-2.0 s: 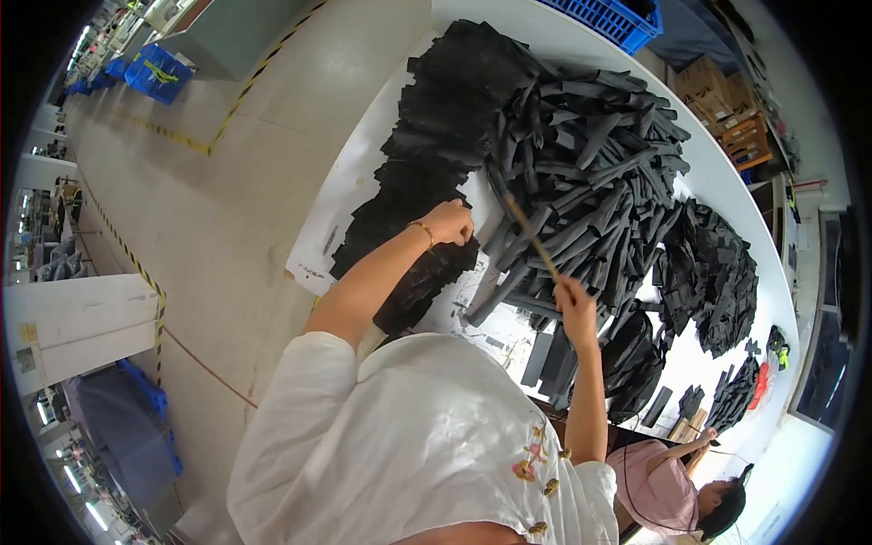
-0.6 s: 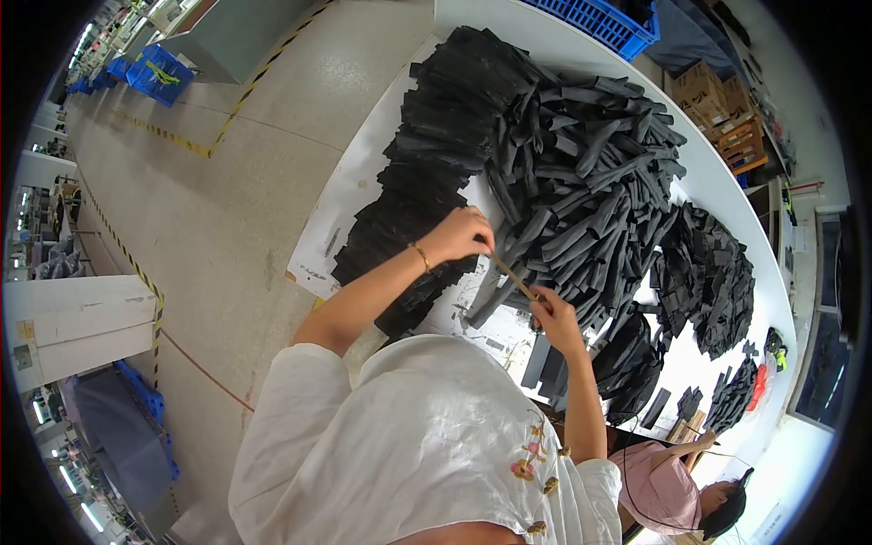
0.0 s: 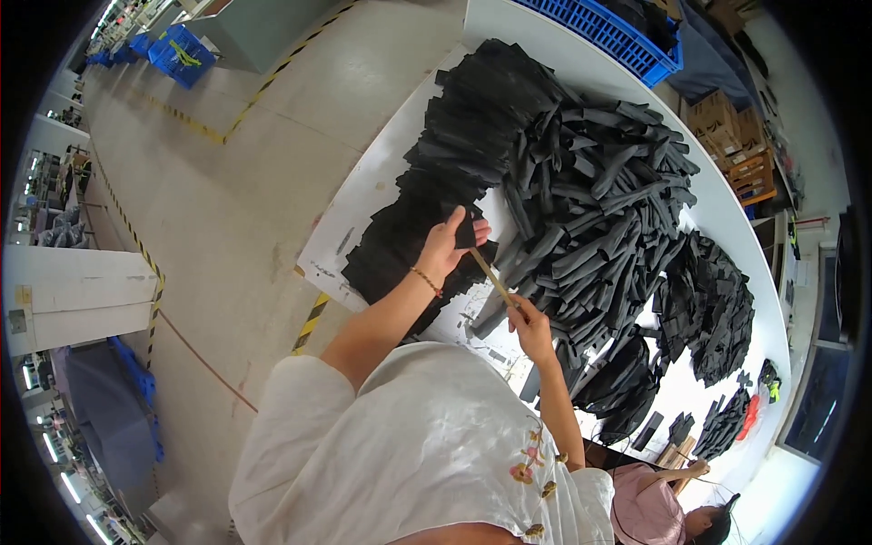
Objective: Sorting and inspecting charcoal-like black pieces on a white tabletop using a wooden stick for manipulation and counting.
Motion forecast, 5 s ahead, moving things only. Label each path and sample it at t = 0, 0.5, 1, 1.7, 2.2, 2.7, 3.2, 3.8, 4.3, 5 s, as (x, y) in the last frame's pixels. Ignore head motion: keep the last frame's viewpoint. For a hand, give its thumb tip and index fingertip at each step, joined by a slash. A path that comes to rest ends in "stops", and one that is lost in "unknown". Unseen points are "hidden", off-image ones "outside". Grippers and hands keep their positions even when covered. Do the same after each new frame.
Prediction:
wooden stick: (490, 277) (495, 265) (506, 233) (487, 299) (550, 285) (590, 247) (514, 167) (541, 218) (698, 217) (540, 271)
black fabric sleeve: (465, 229) (478, 213) (500, 231) (479, 252) (536, 206) (534, 202) (533, 198) (529, 275) (563, 267) (574, 197)
left hand: (461, 208)/(475, 219) (497, 229)/(510, 232) (500, 227)/(518, 229) (483, 204)/(485, 212) (446, 198)/(458, 209) (484, 222)/(480, 205) (464, 249)/(467, 239) (540, 277)/(536, 271) (510, 292)/(508, 308) (487, 247)/(488, 242)
right hand: (511, 309)/(509, 296) (502, 287)/(503, 288) (508, 286)/(511, 286) (492, 337)/(495, 341) (552, 342)/(544, 351) (558, 289)/(557, 292) (524, 200)/(532, 206) (548, 257)/(544, 266) (633, 221)/(625, 230) (576, 310)/(578, 301)

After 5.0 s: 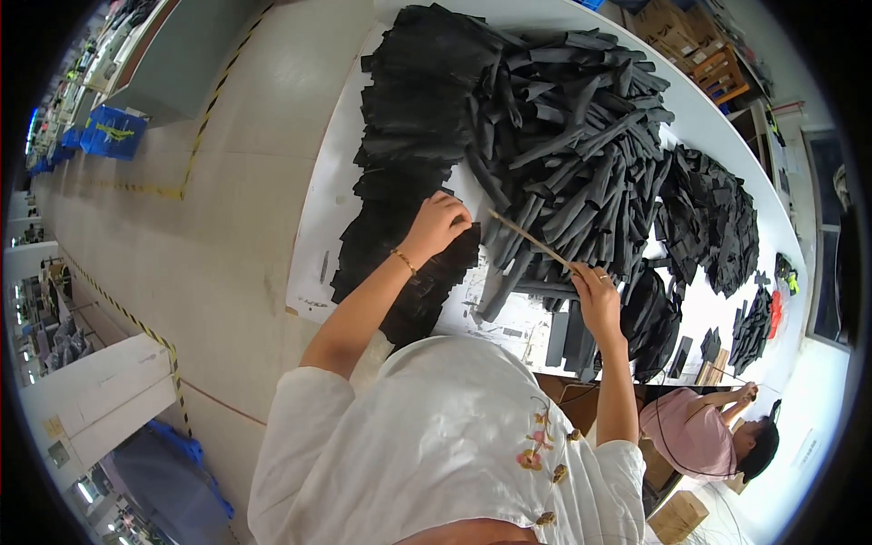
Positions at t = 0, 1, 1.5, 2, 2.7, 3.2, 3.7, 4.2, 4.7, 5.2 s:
wooden stick: (533, 241) (534, 251) (539, 248) (512, 261) (479, 277) (536, 276) (497, 259) (645, 115) (528, 256) (487, 245)
black fabric sleeve: (456, 218) (468, 223) (471, 221) (520, 263) (451, 240) (406, 203) (505, 271) (587, 140) (546, 128) (546, 128)
black fabric sleeve: hidden hidden hidden hidden hidden hidden hidden hidden (465, 228) (498, 249)
left hand: (470, 229)/(469, 224) (466, 227)/(463, 223) (466, 226)/(465, 220) (507, 264)/(510, 254) (442, 203)/(446, 210) (372, 168)/(383, 179) (518, 271)/(521, 273) (485, 272)/(481, 264) (463, 236)/(460, 230) (499, 256)/(491, 236)
right hand: (581, 273)/(581, 263) (587, 281)/(586, 268) (596, 283)/(594, 269) (539, 277)/(535, 259) (487, 304)/(482, 305) (522, 341)/(530, 337) (519, 260)/(521, 259) (630, 159)/(631, 164) (581, 284)/(579, 273) (514, 273)/(511, 258)

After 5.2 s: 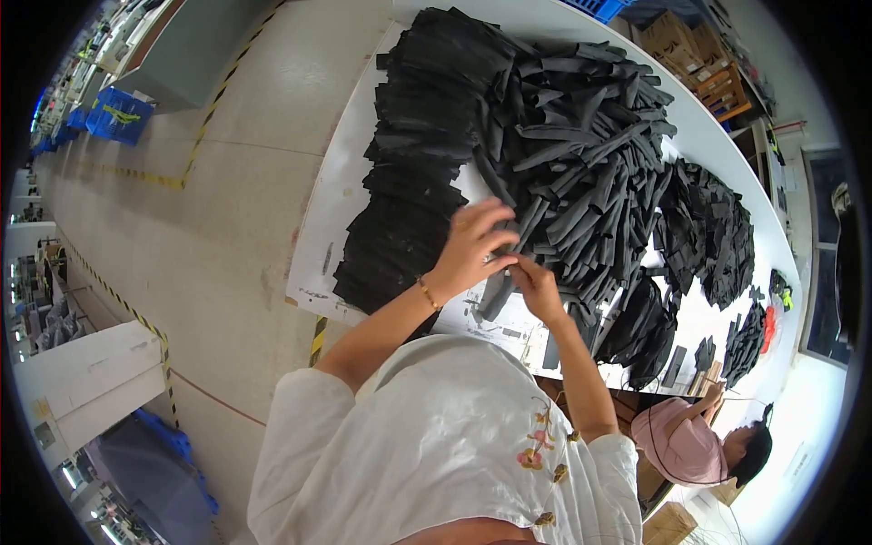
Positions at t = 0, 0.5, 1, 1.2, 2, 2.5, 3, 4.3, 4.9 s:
wooden stick: (490, 244) (450, 233) (490, 282) (475, 281) (520, 173) (684, 159) (551, 100) (502, 232) (493, 227)
black fabric sleeve: (501, 248) (454, 247) (455, 236) (449, 232) (478, 240) (591, 179) (589, 115) (597, 149) (597, 149)
black fabric sleeve: hidden hidden hidden hidden hidden hidden hidden (438, 186) (454, 201)
left hand: (503, 254)/(496, 234) (449, 212)/(458, 214) (433, 198)/(450, 199) (445, 203)/(460, 215) (459, 203)/(466, 204) (501, 295)/(496, 316) (497, 200)/(501, 205) (433, 191)/(431, 187) (458, 204)/(456, 199)
right hand: (515, 272)/(513, 258) (480, 285)/(479, 288) (513, 329)/(509, 334) (496, 326)/(493, 332) (498, 238)/(497, 241) (639, 172)/(633, 174) (578, 144)/(585, 138) (549, 272)/(546, 259) (533, 257)/(529, 244)

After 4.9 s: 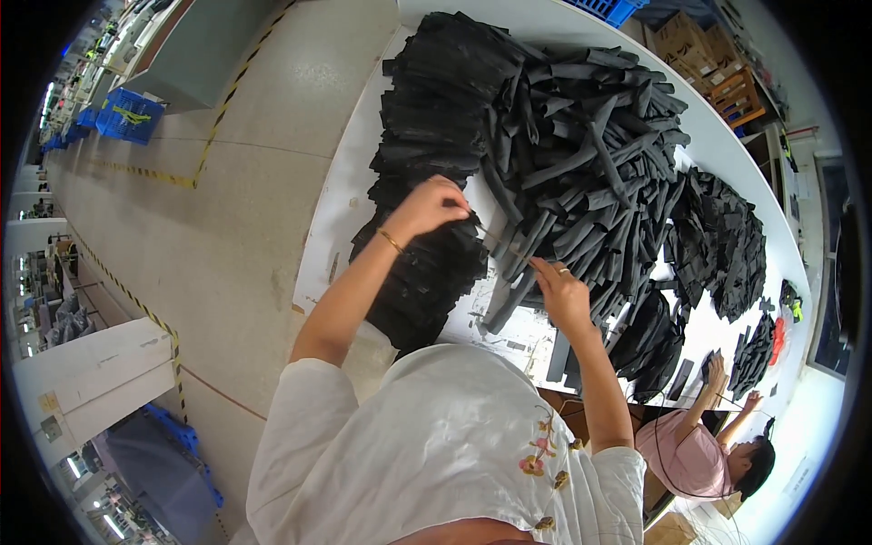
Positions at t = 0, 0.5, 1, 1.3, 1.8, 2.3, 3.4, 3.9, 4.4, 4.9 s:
wooden stick: (501, 241) (449, 228) (473, 278) (491, 281) (467, 243) (499, 280) (468, 237) (484, 293) (493, 325) (468, 324)
black fabric sleeve: (463, 214) (469, 256) (436, 228) (442, 225) (468, 252) (440, 226) (479, 259) (470, 261) (438, 262) (457, 295)
left hand: (467, 217)/(466, 212) (462, 225)/(471, 222) (402, 186)/(417, 187) (412, 183)/(423, 184) (435, 210)/(453, 215) (401, 192)/(413, 195) (476, 236)/(484, 240) (461, 219)/(469, 226) (407, 196)/(418, 204) (405, 185)/(411, 192)
right hand: (541, 274)/(537, 260) (480, 282)/(480, 276) (506, 328)/(501, 324) (515, 319)/(512, 316) (500, 303)/(497, 299) (535, 335)/(531, 334) (496, 299)/(498, 301) (496, 328)/(498, 326) (528, 377)/(525, 376) (535, 401)/(535, 400)

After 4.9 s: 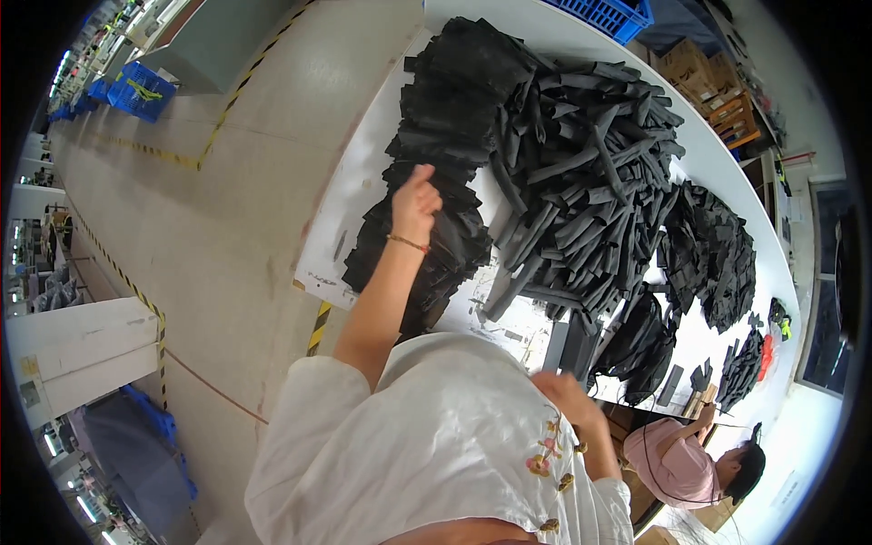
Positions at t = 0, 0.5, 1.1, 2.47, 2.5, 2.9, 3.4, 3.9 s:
wooden stick: (474, 300) (447, 293) (676, 166) (471, 219) (470, 218) (490, 293) (484, 286) (530, 219)
black fabric sleeve: (464, 273) (486, 312) (608, 177) (608, 151) (608, 151) (608, 151) (608, 151) hidden
black fabric sleeve: hidden hidden hidden (485, 254) (484, 253) (468, 247) (463, 227) (507, 257)
left hand: (422, 167)/(427, 174) (432, 204)/(441, 210) (497, 283)/(494, 287) (475, 222)/(485, 226) (475, 219)/(485, 225) (463, 197)/(472, 205) (463, 195)/(472, 211) (483, 204)/(490, 218)
right hand: (536, 382)/(536, 382) (491, 330)/(481, 321) (646, 187)/(645, 191) (489, 277)/(489, 276) (490, 274)/(490, 275) (508, 341)/(515, 342) (509, 339)/(507, 343) (509, 278)/(519, 268)

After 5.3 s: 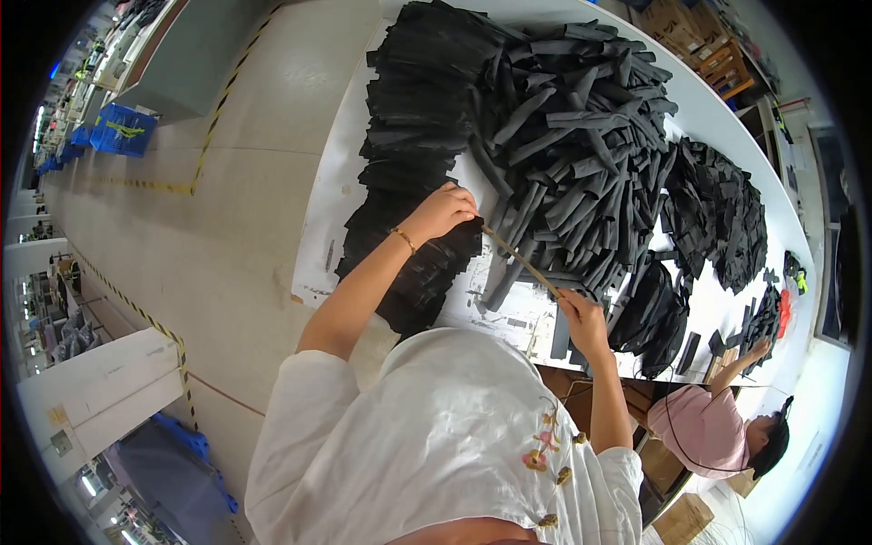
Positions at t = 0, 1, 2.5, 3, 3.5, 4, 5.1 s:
wooden stick: (520, 260) (466, 234) (425, 223) (536, 149) (600, 156) (524, 263) (470, 285)
black fabric sleeve: (470, 221) (460, 245) (470, 252) (504, 255) (549, 155) stops
black fabric sleeve: hidden hidden hidden hidden (464, 233) (466, 226) (440, 245)
left hand: (471, 218)/(474, 217) (466, 218)/(462, 211) (457, 191)/(457, 198) (506, 268)/(508, 278) (466, 251)/(466, 244) (461, 234)/(461, 227) (418, 194)/(431, 201)
right hand: (563, 301)/(564, 293) (506, 277)/(505, 267) (476, 271)/(482, 258) (538, 225)/(535, 234) (600, 219)/(601, 213) (568, 296)/(567, 285) (502, 328)/(498, 326)

